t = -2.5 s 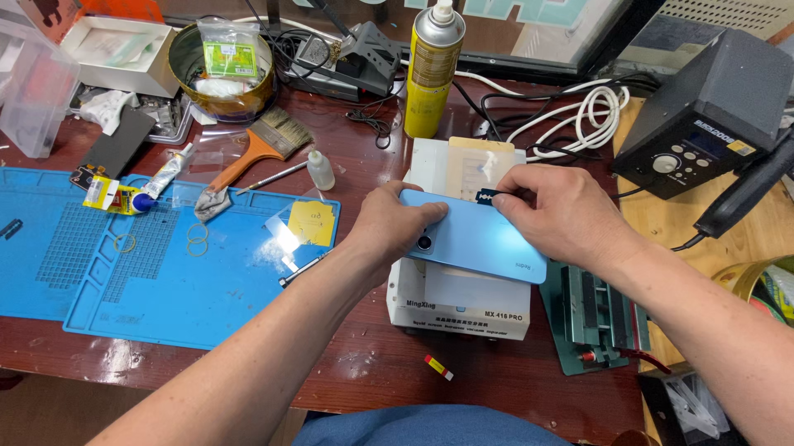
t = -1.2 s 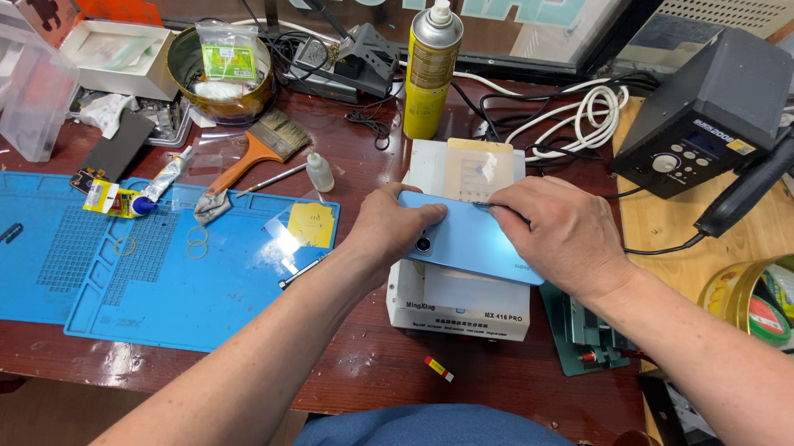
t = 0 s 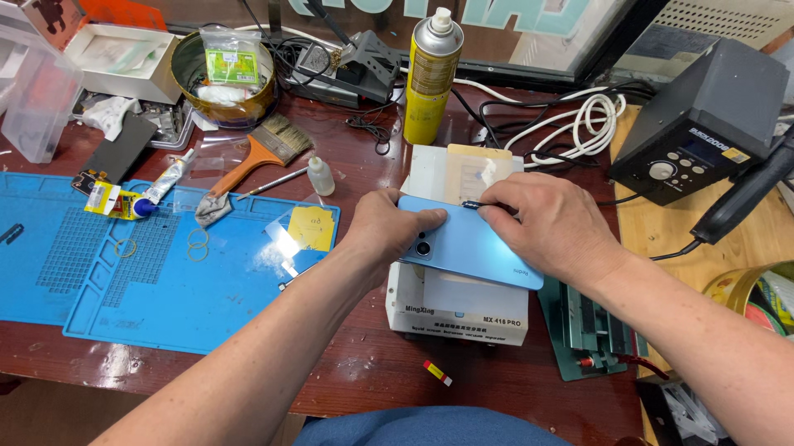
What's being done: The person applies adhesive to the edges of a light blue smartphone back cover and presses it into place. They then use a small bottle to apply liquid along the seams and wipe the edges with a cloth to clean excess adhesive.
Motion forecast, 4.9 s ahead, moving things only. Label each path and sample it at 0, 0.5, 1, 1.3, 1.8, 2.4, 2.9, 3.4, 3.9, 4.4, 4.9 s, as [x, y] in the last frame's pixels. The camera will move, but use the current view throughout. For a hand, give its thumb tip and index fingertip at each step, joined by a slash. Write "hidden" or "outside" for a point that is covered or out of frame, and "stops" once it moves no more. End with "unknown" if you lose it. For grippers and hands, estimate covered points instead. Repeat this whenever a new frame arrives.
black razor blade: [474, 204] [491, 199] [486, 201] [485, 205] [480, 208] [459, 202] [462, 201] [451, 197] stops
right hand: [487, 213]/[490, 209] [502, 207]/[502, 200] [495, 208]/[496, 201] [496, 213]/[500, 206] [489, 216]/[493, 208] [470, 208]/[474, 204] [475, 210]/[477, 206] [462, 205]/[465, 201] [459, 203]/[463, 199] [456, 206]/[465, 205] [461, 208]/[466, 208]

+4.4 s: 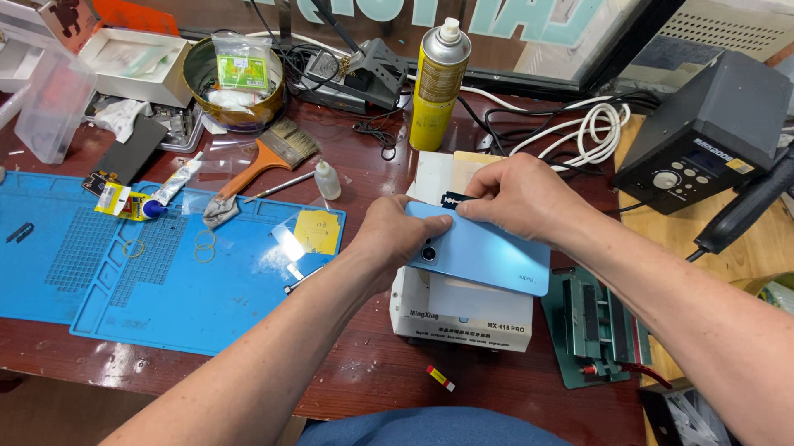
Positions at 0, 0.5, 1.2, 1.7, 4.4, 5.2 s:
black razor blade: [455, 199] [457, 201] [471, 209] stops
left hand: [449, 222]/[435, 216] [451, 223]/[435, 215] [371, 210]/[365, 212] [242, 222]/[231, 231] outside outside
right hand: [463, 213]/[472, 212] [468, 215]/[473, 215] [447, 152]/[446, 140] [223, 213]/[238, 222] outside outside

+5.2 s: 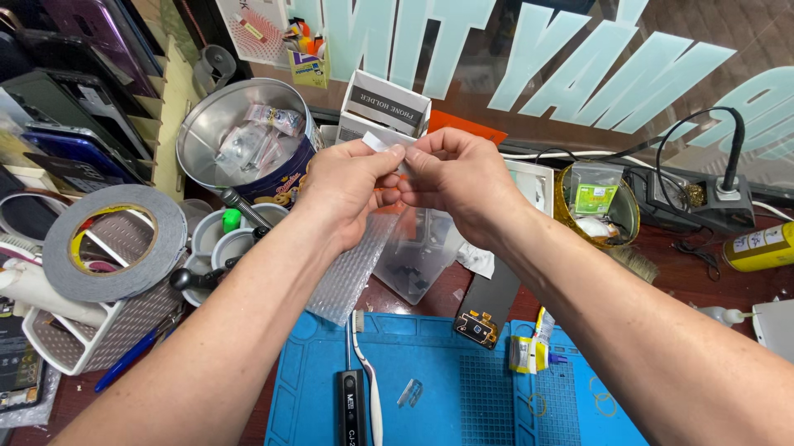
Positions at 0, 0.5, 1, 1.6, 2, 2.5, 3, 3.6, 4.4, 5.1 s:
small clear plastic pick: hidden [425, 141] [445, 155] [455, 163] [570, 228] [778, 404] outside outside outside outside
clear plastic sheet with white strip: [385, 149] [356, 116] hidden hidden hidden hidden hidden hidden hidden hidden
left hand: [398, 150]/[403, 159] [353, 102]/[356, 106] [303, 13]/[283, 11] [325, 25]/[307, 13] [570, 233]/[565, 236] [772, 395]/[754, 388] [663, 394]/[657, 392] outside outside outside
right hand: [412, 149]/[410, 156] [427, 131]/[426, 142] [442, 145]/[439, 156] [459, 168]/[456, 169] [574, 232]/[569, 230] outside/[793, 401] outside outside outside outside

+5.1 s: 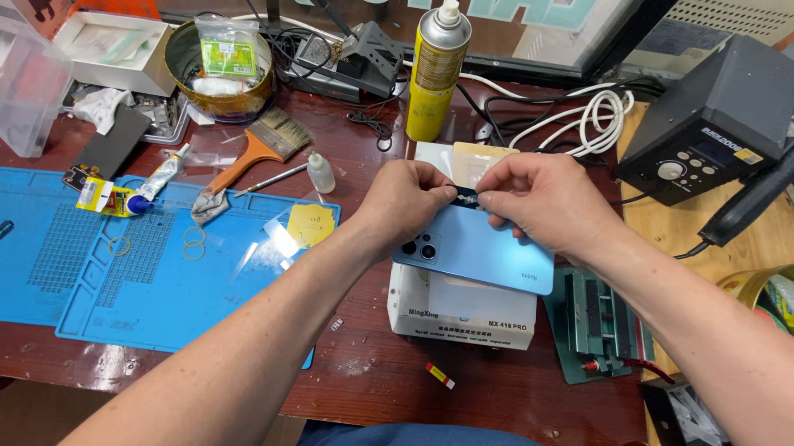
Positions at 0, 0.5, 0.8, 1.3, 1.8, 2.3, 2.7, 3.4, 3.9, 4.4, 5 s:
right hand: [483, 201]/[483, 196] [479, 204]/[480, 196] [478, 199]/[478, 193] [481, 191]/[482, 184] [473, 199]/[466, 192] [473, 200]/[465, 194] [470, 200]/[465, 193] [469, 199]/[462, 192] [466, 206]/[461, 197] [465, 207]/[461, 198] [468, 200]/[463, 190]

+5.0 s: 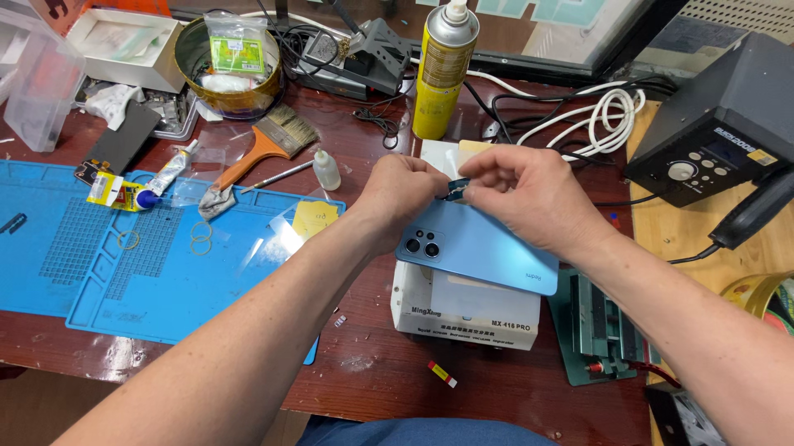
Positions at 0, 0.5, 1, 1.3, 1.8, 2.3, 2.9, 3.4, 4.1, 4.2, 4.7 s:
light blue smartphone: [478, 247] [478, 243] [476, 245] [478, 245] [476, 246] [477, 245] [476, 247] [476, 245] [482, 243] [481, 239] [488, 229]
black razor blade: [455, 190] [450, 190] [449, 192] [449, 194] [448, 194] [448, 192] [447, 195] [320, 202] [312, 234] stops
small clear plastic pick: [463, 195] [458, 197] [457, 198] [456, 198] [455, 198] [457, 198] [455, 200] [455, 199] [462, 194] [464, 191] [482, 176]
left hand: [447, 187]/[451, 190] [446, 184]/[449, 189] [446, 187]/[448, 190] [447, 187]/[448, 190] [444, 186]/[447, 191] [443, 186]/[447, 189] [440, 185]/[446, 189] [311, 203]/[309, 201] [447, 236]/[430, 242] [449, 233]/[432, 239] [454, 202]/[448, 215]
right hand: [468, 196]/[463, 186] [464, 199]/[458, 191] [462, 200]/[457, 193] [463, 201]/[457, 192] [463, 202]/[455, 195] [465, 202]/[459, 193] [463, 203]/[455, 194] [461, 202]/[456, 195] [468, 201]/[464, 192] [472, 198]/[467, 189] [486, 183]/[481, 174]

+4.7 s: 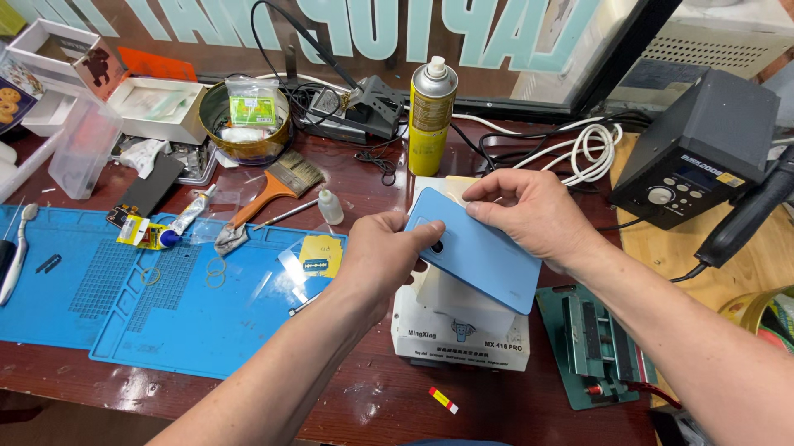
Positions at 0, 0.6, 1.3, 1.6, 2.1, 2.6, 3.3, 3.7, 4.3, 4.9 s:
light blue smartphone: [473, 250] [465, 246] [465, 227] stops
small clear plastic pick: [466, 203] [468, 198] [488, 185] [486, 184] [485, 184] [487, 186] [488, 188] [488, 188] stops
left hand: [441, 227]/[438, 239] [435, 213]/[433, 215] [469, 191]/[462, 179] [471, 194]/[461, 178] [471, 197]/[461, 180] [473, 195]/[466, 184] [476, 195]/[471, 188] [474, 195]/[465, 186] [475, 196]/[462, 188] [470, 191]/[461, 187]
right hand: [470, 209]/[466, 201] [470, 203]/[466, 195] [490, 187]/[490, 182] [489, 188]/[487, 183] [486, 191]/[485, 186] [492, 191]/[486, 187] [485, 190]/[488, 200] [490, 195]/[491, 201] [491, 205]/[496, 212] [499, 203]/[491, 202]

